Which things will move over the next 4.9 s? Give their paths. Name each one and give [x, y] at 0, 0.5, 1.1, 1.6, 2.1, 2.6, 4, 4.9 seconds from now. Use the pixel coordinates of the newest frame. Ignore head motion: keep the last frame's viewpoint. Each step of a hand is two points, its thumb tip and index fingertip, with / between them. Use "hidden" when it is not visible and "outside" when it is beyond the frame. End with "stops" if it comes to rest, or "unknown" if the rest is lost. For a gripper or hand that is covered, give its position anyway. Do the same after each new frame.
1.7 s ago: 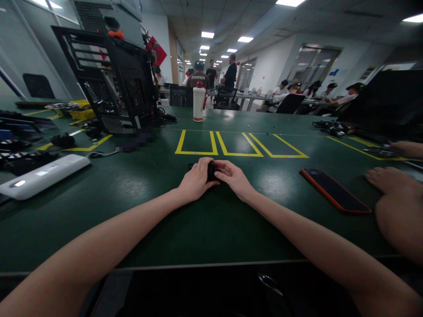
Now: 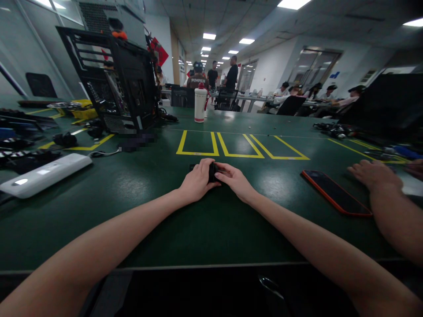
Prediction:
round black plastic cap: [215, 171] [215, 170] [216, 170] [215, 171] [216, 171] [216, 171] [216, 172] [223, 173]

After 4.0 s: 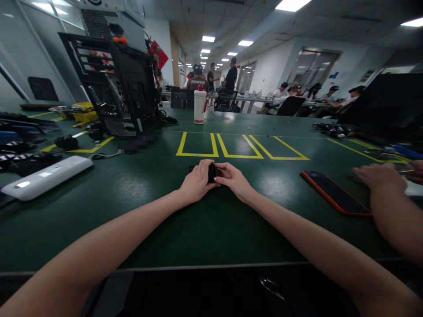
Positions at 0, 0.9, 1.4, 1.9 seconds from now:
black plastic part with prongs: [210, 173] [206, 171] [200, 176] [206, 203]
round black plastic cap: [215, 173] [223, 174] [225, 182] [219, 205]
left hand: [218, 184]/[215, 163] [215, 177]/[208, 162] [210, 184]/[203, 168] [215, 215]/[214, 188]
right hand: [216, 180]/[215, 167] [220, 177]/[219, 164] [223, 186]/[220, 177] [216, 222]/[209, 184]

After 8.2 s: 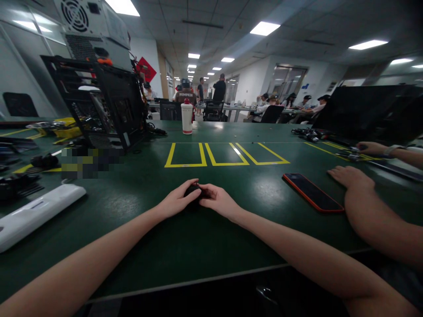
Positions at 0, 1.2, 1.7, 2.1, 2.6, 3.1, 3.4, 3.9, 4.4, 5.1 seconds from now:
dark purple smartphone: [96, 167] [105, 160] [114, 161] [117, 165] stops
left hand: [199, 193]/[200, 180] [108, 166]/[76, 161] [119, 170]/[91, 156] [70, 202]/[46, 197] [202, 206]/[198, 183] [208, 203]/[208, 182] [207, 204]/[207, 182] [207, 202]/[205, 181] [206, 202]/[204, 180] [207, 205]/[205, 180]
right hand: [198, 203]/[195, 188] [193, 207]/[196, 191] [194, 208]/[197, 192] [194, 209]/[197, 192] [199, 207]/[203, 192] [207, 200]/[204, 189] [204, 197]/[204, 190] [205, 194]/[202, 186] stops

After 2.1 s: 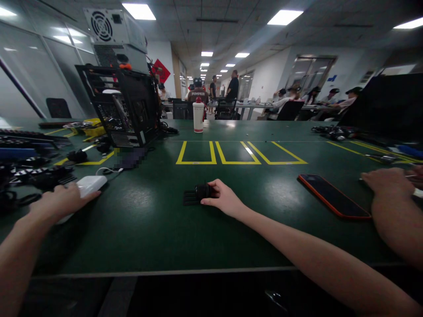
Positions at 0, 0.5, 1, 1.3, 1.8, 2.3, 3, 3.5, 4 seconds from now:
black plastic part with prongs: [198, 194] [204, 190] stops
left hand: [97, 191]/[78, 185] [210, 201]/[207, 179] [216, 199]/[217, 179] [215, 200]/[215, 178] stops
right hand: [203, 203]/[206, 187] [208, 202]/[211, 188] [215, 195]/[212, 185] [212, 192]/[212, 186] [213, 190]/[211, 182] [214, 189]/[211, 184] [214, 187]/[212, 182] [213, 191]/[212, 184] [213, 193]/[212, 183]

